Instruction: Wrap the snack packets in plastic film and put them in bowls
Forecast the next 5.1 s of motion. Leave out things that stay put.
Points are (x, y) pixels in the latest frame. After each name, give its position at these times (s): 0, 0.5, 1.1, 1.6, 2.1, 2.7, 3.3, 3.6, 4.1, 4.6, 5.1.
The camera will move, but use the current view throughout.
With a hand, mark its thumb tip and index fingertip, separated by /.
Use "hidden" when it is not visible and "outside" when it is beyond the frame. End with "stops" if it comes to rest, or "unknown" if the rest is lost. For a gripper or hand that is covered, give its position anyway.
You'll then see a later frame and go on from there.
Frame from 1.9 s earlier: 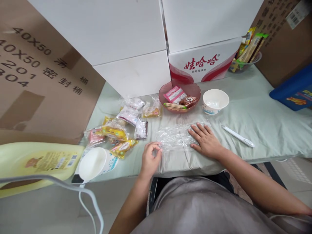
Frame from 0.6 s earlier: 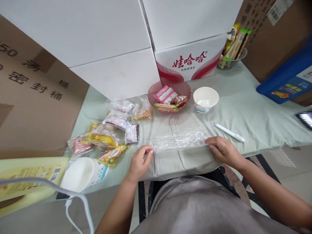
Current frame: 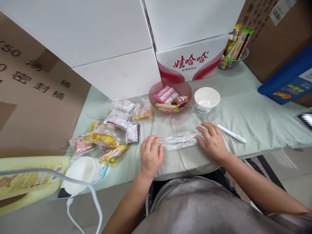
clear plastic film: (179, 140) (182, 142) (196, 151) (185, 144) (181, 143) (187, 143) (189, 140) (187, 139) (189, 144) (186, 140) (185, 132)
left hand: (163, 145)/(162, 137) (172, 155)/(166, 140) (201, 176)/(210, 163) (201, 170)/(199, 151) (199, 164)/(199, 150) (188, 156)/(186, 152) (190, 155)/(188, 154) (191, 159)/(187, 153) (185, 143)/(189, 144) (184, 140)/(186, 139) (177, 138)/(182, 125)
right hand: (196, 137)/(195, 128) (200, 160)/(199, 137) (224, 168)/(217, 167) (181, 137)/(177, 131) (179, 134)/(177, 130) (189, 127)/(191, 127) (192, 124)/(191, 124) (189, 126)/(188, 125) (188, 127)/(188, 127) (190, 156)/(187, 152) (189, 126)/(188, 128)

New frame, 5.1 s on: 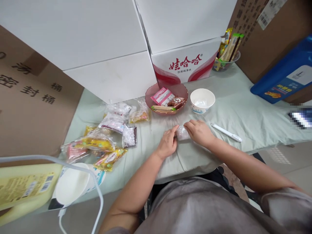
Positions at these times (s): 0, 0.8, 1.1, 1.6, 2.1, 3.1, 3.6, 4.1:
clear plastic film: (183, 133) (181, 134) (200, 105) (201, 102) (201, 99) stops
clear plastic film: (139, 112) (139, 112) (139, 112) (139, 112) (141, 113) (184, 137) (181, 141) (177, 141)
yellow snack packet: (139, 117) (139, 117) (139, 117) (139, 117) (144, 116) (183, 141) (179, 141) (177, 141)
white utility knife: (227, 133) (227, 133) hidden hidden hidden (217, 130) (238, 134) (238, 134)
left hand: (174, 139)/(179, 126) (176, 136)/(179, 133) (176, 136)/(178, 135) (171, 132)/(173, 128) (144, 122)/(145, 116) (180, 143)/(175, 133) (153, 142)/(151, 144) (175, 151)/(179, 145)
right hand: (186, 127)/(185, 129) (183, 136)/(179, 133) (199, 103)/(195, 102) (197, 107)/(197, 106) (214, 122)/(212, 118) (218, 131)/(213, 129) (207, 130)/(203, 127) (192, 138)/(187, 132)

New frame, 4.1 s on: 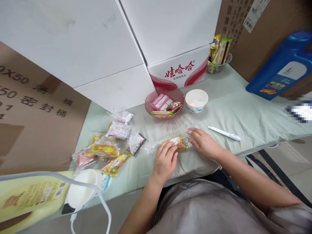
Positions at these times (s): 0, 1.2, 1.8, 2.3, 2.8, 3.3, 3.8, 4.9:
clear plastic film: (175, 143) (168, 152) (167, 147) (184, 147) (186, 143) (185, 142) (189, 148) (179, 142)
yellow snack packet: (176, 143) (159, 118) (163, 105) stops
left hand: (175, 152)/(178, 147) (158, 121)/(155, 113) (186, 156)/(187, 149) (188, 182)/(185, 162) (166, 163)/(168, 162) (159, 163)/(161, 165) (171, 168)/(172, 162) (155, 140)/(154, 136)
right hand: (190, 139)/(186, 134) (184, 137)/(180, 135) (185, 138)/(180, 129) (202, 139)/(200, 131) (206, 155)/(202, 149) (212, 141)/(209, 132) (217, 155)/(214, 151) (200, 129)/(199, 129)

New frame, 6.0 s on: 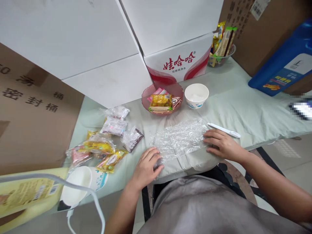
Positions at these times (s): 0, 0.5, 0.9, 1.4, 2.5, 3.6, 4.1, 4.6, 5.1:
clear plastic film: (179, 139) (179, 135) (177, 133) (180, 134) (184, 140) (179, 141) (181, 146) (178, 145) (178, 144)
left hand: (160, 163)/(162, 158) (151, 146)/(150, 145) (152, 136)/(151, 135) (178, 149)/(174, 133) (189, 157)/(184, 143) (175, 153)/(166, 146) (181, 148)/(178, 143) (173, 144)/(172, 142) (176, 147)/(174, 143)
right hand: (207, 148)/(203, 141) (209, 131)/(205, 131) (201, 123)/(200, 122) (201, 129)/(198, 128) (182, 130)/(179, 130) (185, 130)/(187, 125) (181, 134)/(182, 127) (181, 143)/(182, 144) (185, 135)/(182, 133)

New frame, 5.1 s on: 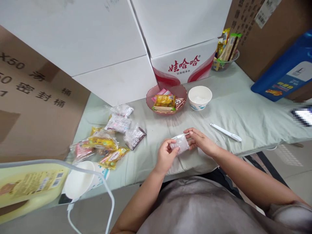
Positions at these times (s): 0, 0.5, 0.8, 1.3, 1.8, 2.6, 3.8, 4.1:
clear plastic film: (180, 144) (186, 120) (197, 95) (199, 97) (201, 99) stops
clear plastic film: (135, 137) (135, 137) (135, 137) (135, 137) (140, 134) (176, 139) (172, 151) (175, 153)
dark brown snack packet: (136, 138) (136, 138) (136, 138) (136, 138) (140, 134) (176, 140) (178, 141) (182, 141)
white utility knife: (226, 133) (226, 133) (226, 133) (226, 133) (215, 128) (191, 140) (220, 137) (220, 137)
left hand: (178, 147)/(176, 143) (178, 147)/(171, 138) (180, 149)/(177, 142) (181, 149)/(182, 147) (143, 139)/(138, 130) (176, 145)/(168, 132) (178, 162)/(184, 158) (177, 147)/(181, 137)
right hand: (187, 135)/(184, 134) (192, 121)/(194, 111) (202, 94)/(206, 85) (189, 105)/(198, 108) (217, 126)/(215, 124) (194, 141)/(189, 138) (197, 165)/(199, 164) (192, 143)/(187, 134)

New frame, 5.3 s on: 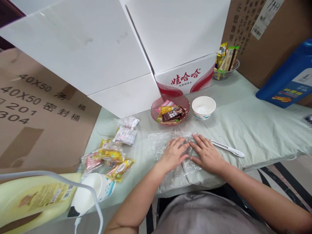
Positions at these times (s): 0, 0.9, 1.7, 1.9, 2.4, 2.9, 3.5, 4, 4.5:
clear plastic film: (180, 158) (180, 158) (174, 149) (176, 151) (179, 148) (176, 148) (176, 153) (177, 149) (177, 150)
left hand: (187, 154)/(189, 146) (156, 176)/(156, 179) (154, 149)/(154, 144) (179, 159)/(179, 148) unknown
right hand: (191, 157)/(189, 142) (209, 179)/(204, 168) (193, 142)/(193, 136) (193, 141)/(192, 135) (196, 130)/(195, 127) (184, 160)/(180, 145) (209, 160)/(207, 160) (200, 140)/(201, 140) (191, 166)/(186, 146)

